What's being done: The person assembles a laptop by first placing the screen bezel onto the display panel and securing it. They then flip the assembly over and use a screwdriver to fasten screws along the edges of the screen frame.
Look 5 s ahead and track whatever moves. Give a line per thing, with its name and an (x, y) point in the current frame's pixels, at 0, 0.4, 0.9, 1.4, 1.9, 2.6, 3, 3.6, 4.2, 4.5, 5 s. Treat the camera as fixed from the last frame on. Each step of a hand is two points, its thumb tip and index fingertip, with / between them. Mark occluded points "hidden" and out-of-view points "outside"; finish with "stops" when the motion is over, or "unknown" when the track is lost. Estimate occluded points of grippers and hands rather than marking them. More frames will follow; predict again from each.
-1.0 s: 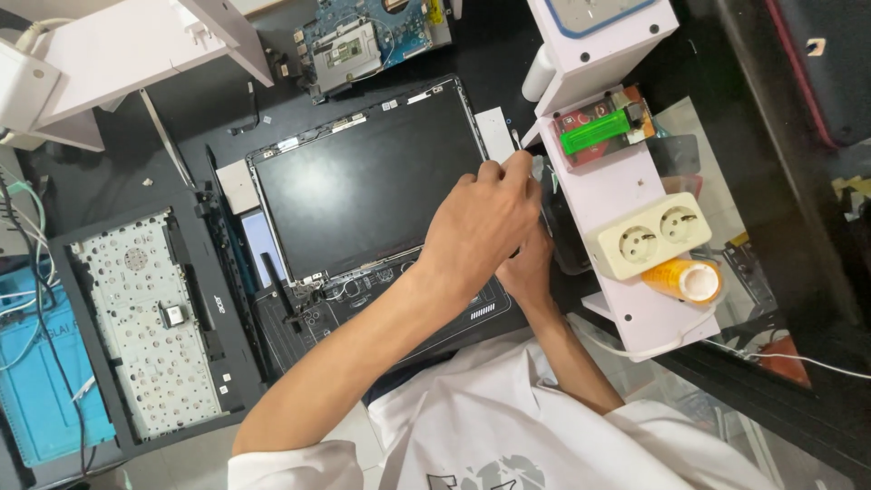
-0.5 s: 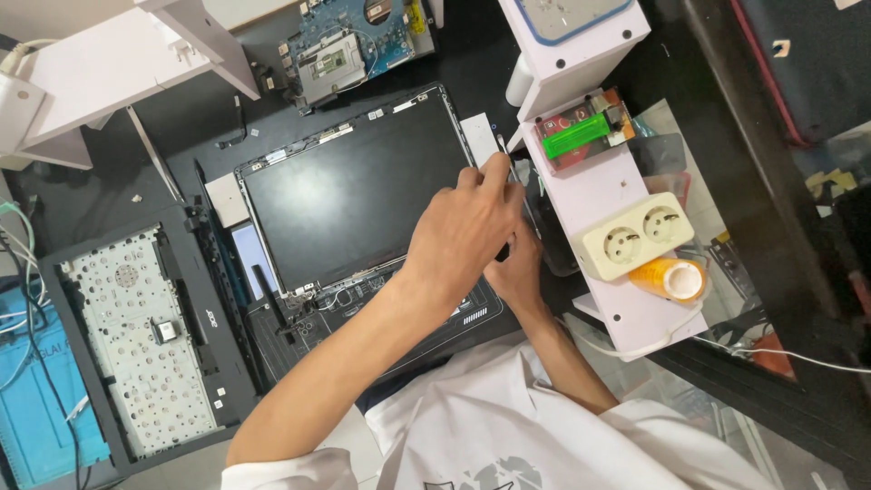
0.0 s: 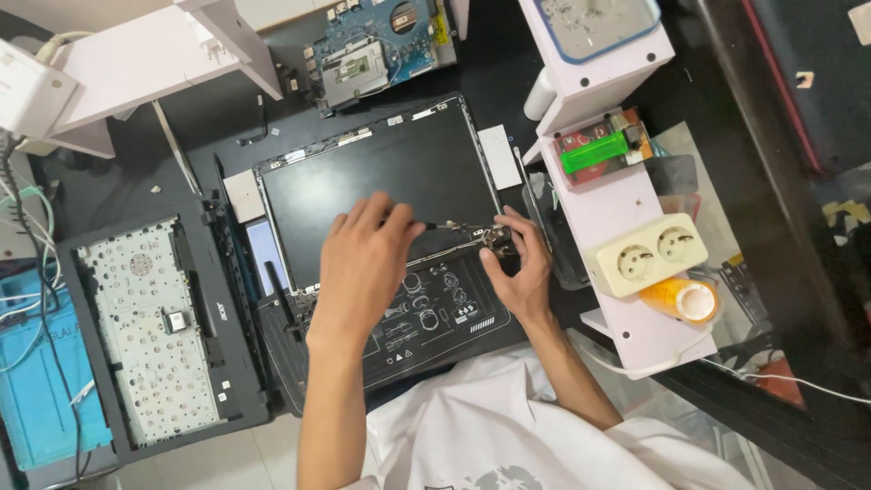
thin black and silver screwdriver: (450, 226) (363, 270) (253, 257) (218, 273) (346, 230) (475, 222) (501, 202) hidden hidden hidden hidden
left hand: (417, 227)/(405, 225) (321, 284)/(321, 284) (238, 307)/(256, 313) (230, 320)/(244, 322) (308, 274)/(307, 271) (442, 217)/(449, 211) (471, 225)/(473, 221) (528, 224)/(520, 213) (537, 223)/(530, 207) (527, 220)/(528, 209) (515, 218)/(512, 210)
right hand: (485, 249)/(501, 217) (421, 259)/(416, 231) (300, 265)/(293, 259) (269, 283)/(256, 283) (438, 207)/(430, 194) (508, 187)/(491, 170) (509, 186)/(492, 170) (501, 192)/(491, 177) stops

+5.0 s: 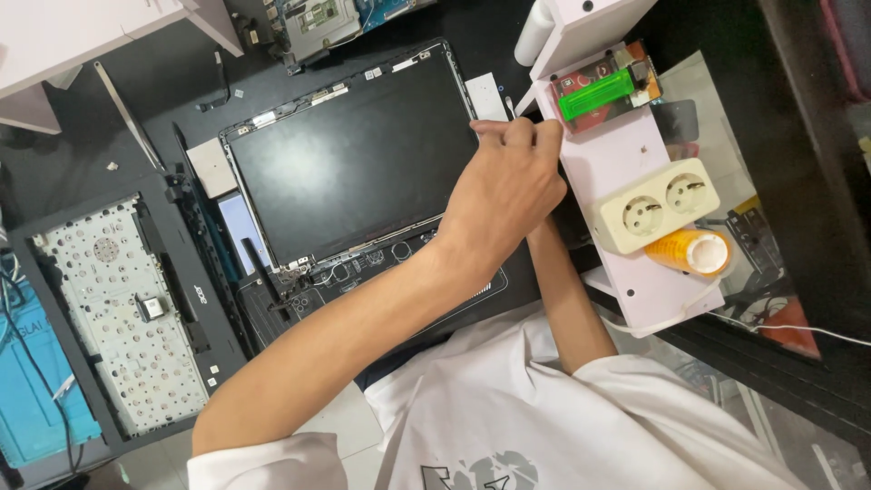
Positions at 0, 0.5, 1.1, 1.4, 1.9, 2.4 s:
thin black and silver screwdriver: hidden hidden hidden (497, 132) (482, 177) (458, 168)
left hand: (510, 175)/(506, 166) (504, 173)/(504, 148) (507, 168)/(512, 135) (467, 172)/(474, 152) (467, 166)/(459, 159) (418, 156)/(403, 153)
right hand: (489, 143)/(479, 130) (481, 148)/(475, 132) (504, 139)/(486, 124) (543, 132)/(504, 120) (552, 155)/(505, 137) (506, 178)/(497, 156)

